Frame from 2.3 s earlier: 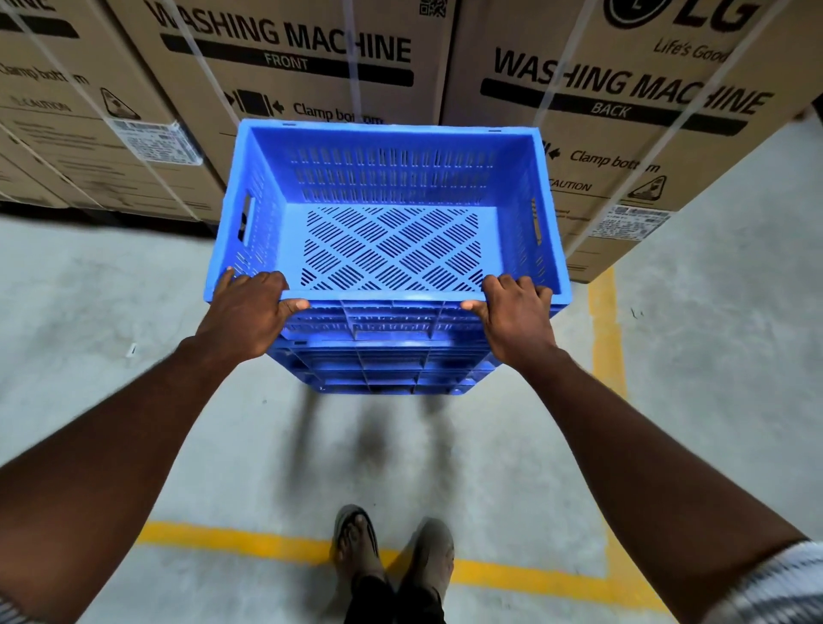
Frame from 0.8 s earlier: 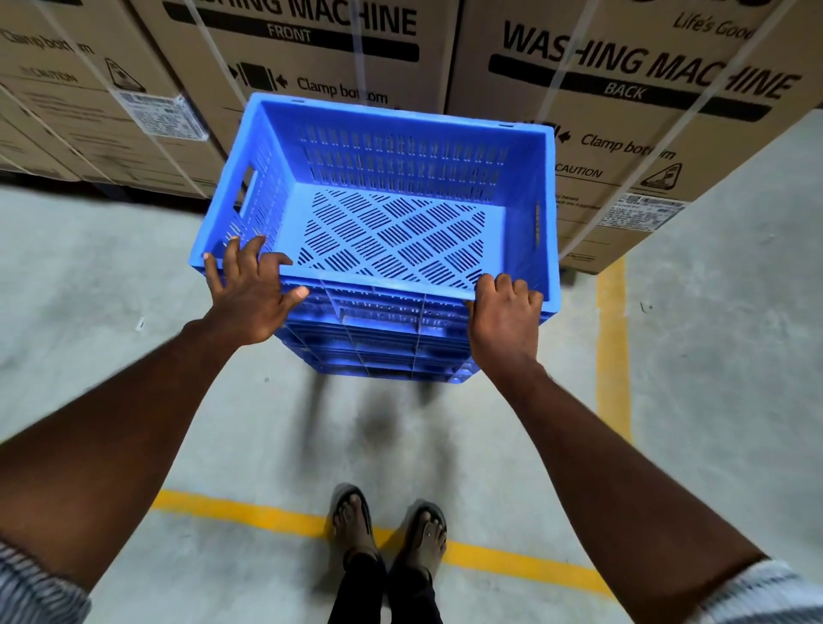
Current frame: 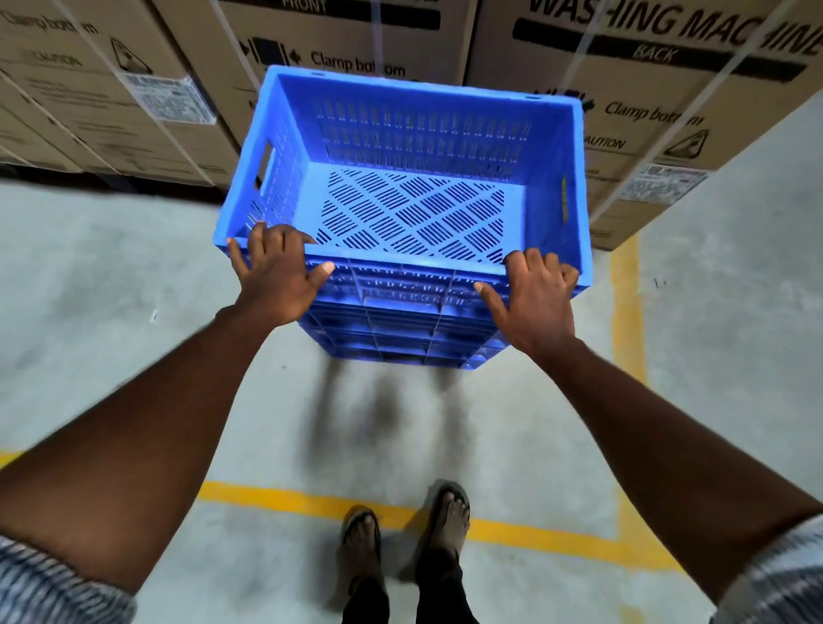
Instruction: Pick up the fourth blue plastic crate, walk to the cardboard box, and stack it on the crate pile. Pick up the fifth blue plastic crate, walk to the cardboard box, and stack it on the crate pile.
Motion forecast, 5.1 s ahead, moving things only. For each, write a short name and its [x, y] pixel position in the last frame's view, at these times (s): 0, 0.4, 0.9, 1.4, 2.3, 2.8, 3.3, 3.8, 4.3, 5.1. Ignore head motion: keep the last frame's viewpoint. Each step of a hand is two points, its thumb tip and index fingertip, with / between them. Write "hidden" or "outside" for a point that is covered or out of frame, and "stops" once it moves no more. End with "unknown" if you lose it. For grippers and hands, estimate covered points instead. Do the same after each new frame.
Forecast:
left hand: [328, 264]/[304, 243] [312, 280]/[309, 247] [306, 333]/[294, 277] [331, 456]/[328, 388] outside outside unknown
right hand: [484, 283]/[515, 279] [486, 287]/[514, 275] [458, 365]/[486, 312] [432, 483]/[463, 428] outside unknown

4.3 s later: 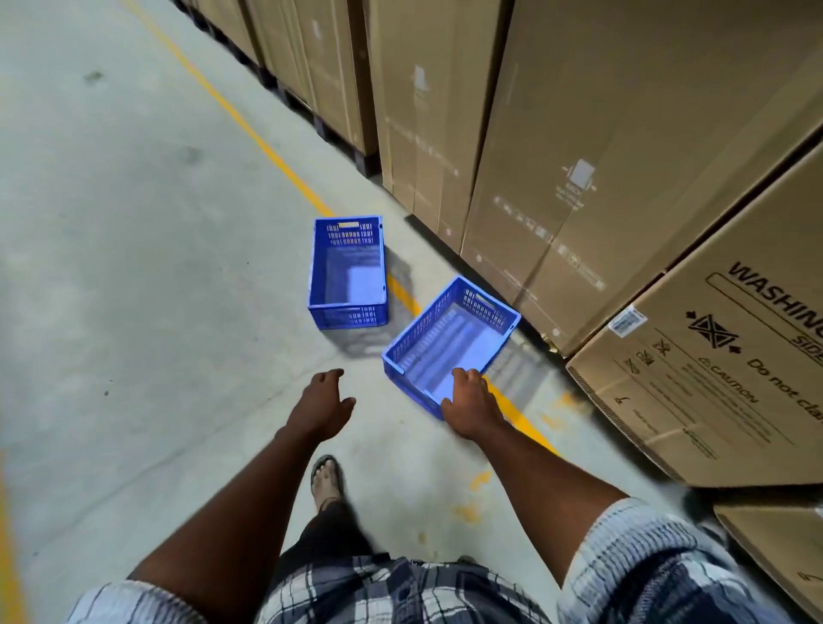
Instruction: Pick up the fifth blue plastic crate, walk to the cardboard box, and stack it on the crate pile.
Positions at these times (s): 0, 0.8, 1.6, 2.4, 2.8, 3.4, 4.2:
blue plastic crate with broken handle: [451, 346] [451, 346] [451, 346] [451, 346] [457, 346] [443, 362] [445, 367]
left hand: [352, 399]/[338, 371] [360, 265]/[367, 251] [433, 255]/[445, 252] [467, 306]/[479, 297] [483, 303]/[493, 296] [459, 309]/[453, 300] [454, 311]/[453, 309]
right hand: [447, 396]/[457, 376] [415, 305]/[429, 317] [438, 330]/[443, 348] [426, 376]/[415, 387] [425, 383]/[422, 384] [443, 412]/[433, 415] [460, 418]/[454, 423]

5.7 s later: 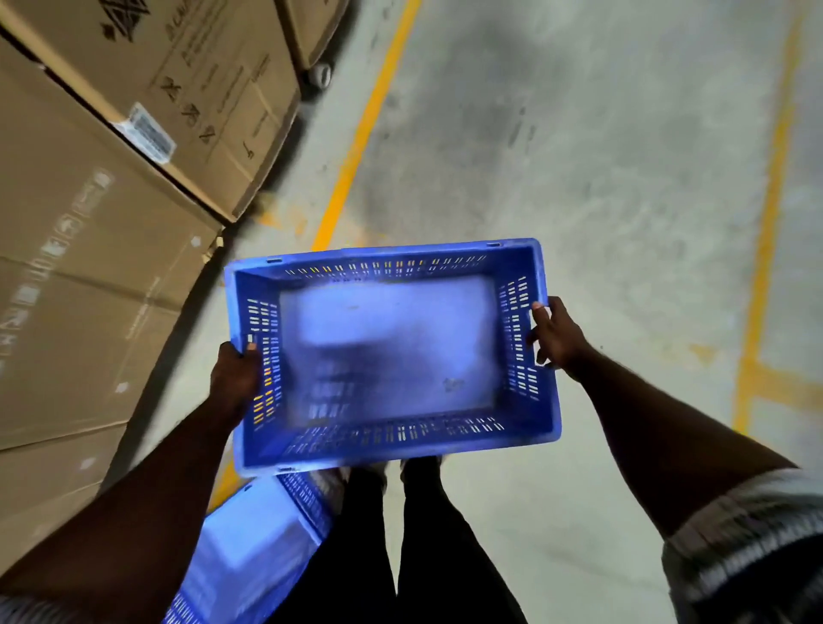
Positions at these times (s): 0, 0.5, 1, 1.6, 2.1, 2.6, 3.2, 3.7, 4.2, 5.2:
blue plastic crate with broken handle: [392, 356] [556, 335] [690, 288] outside outside outside outside outside outside outside
left hand: [256, 341]/[250, 355] [397, 262]/[382, 283] [567, 167]/[534, 181] [740, 43]/[699, 58] outside outside outside outside outside outside
right hand: [535, 302]/[535, 311] [752, 326]/[744, 338] outside outside outside outside outside outside outside outside

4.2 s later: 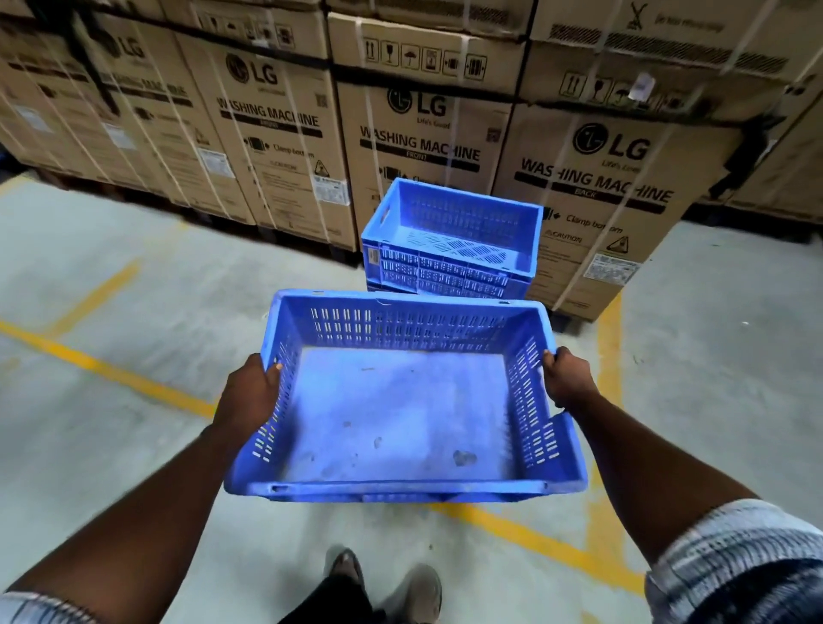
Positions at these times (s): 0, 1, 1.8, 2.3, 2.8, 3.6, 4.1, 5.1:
blue plastic crate with broken handle: [406, 399] [439, 229] [461, 173] [462, 169] [462, 162] [453, 163] [461, 159] [464, 163]
left hand: [275, 365]/[262, 377] [350, 179]/[344, 187] [386, 144]/[382, 146] [392, 148]/[387, 140] [375, 162]/[375, 142] [371, 170]/[371, 148] [376, 162]/[375, 142] [387, 168]/[379, 151]
right hand: [547, 352]/[552, 368] [571, 213]/[574, 228] [562, 150]/[566, 165] [552, 157]/[561, 167] [551, 193]/[559, 187] [510, 189]/[540, 199] [514, 192]/[533, 205] [523, 191]/[538, 209]

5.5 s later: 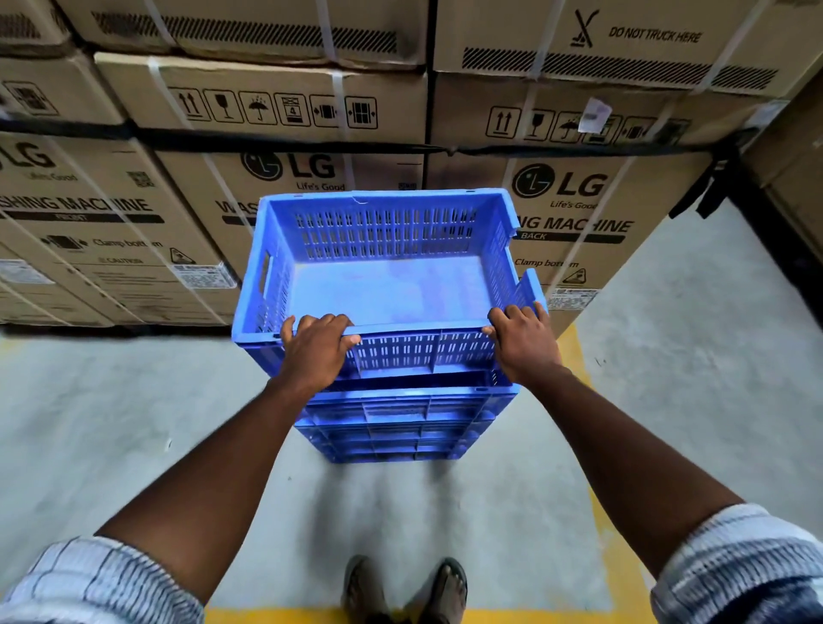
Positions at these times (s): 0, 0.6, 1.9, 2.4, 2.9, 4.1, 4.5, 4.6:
blue plastic crate with broken handle: [390, 283] [395, 276] [391, 301] [391, 305] [392, 294] [402, 282] [400, 289] [399, 296]
left hand: [354, 333]/[349, 331] [351, 325]/[344, 319] [352, 365]/[344, 356] [355, 367]/[346, 355] [356, 351]/[348, 337] [358, 352]/[356, 343] [362, 353]/[358, 344] [361, 360]/[356, 349]
right hand: [490, 324]/[499, 328] [484, 334]/[498, 337] [493, 359]/[506, 361] [496, 358]/[508, 363] [494, 343]/[505, 345] [523, 361]/[509, 349] [517, 356]/[517, 348] [517, 359]/[516, 352]

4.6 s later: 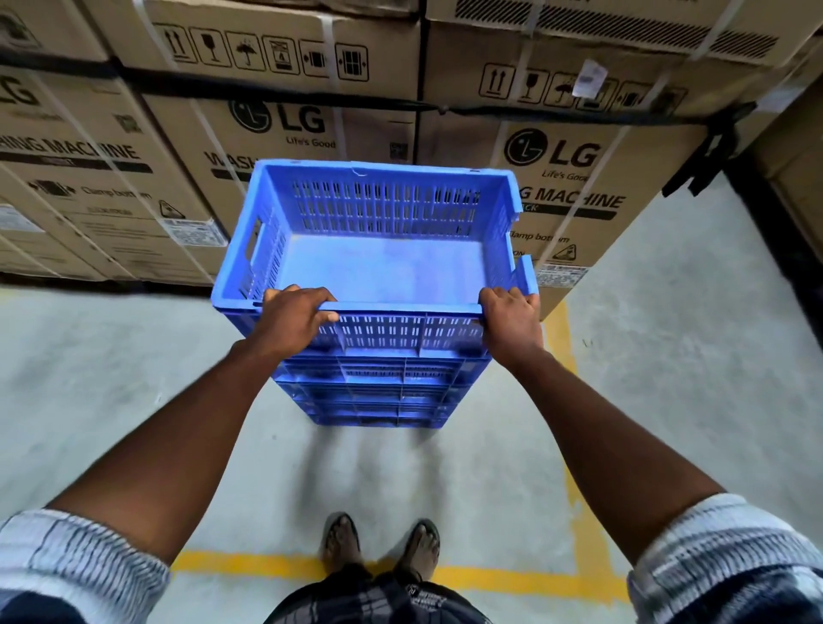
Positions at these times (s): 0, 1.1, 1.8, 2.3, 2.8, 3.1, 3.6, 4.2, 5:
left hand: [335, 310]/[331, 300] [312, 297]/[315, 297] [316, 307]/[320, 299] [327, 357]/[321, 307] [358, 456]/[345, 408] [346, 597]/[336, 533] outside outside [295, 408]/[292, 362]
right hand: [490, 319]/[489, 311] [460, 309]/[478, 313] [467, 307]/[480, 310] [457, 347]/[482, 297] [466, 446]/[481, 400] [465, 606]/[481, 554] outside outside [422, 403]/[442, 362]

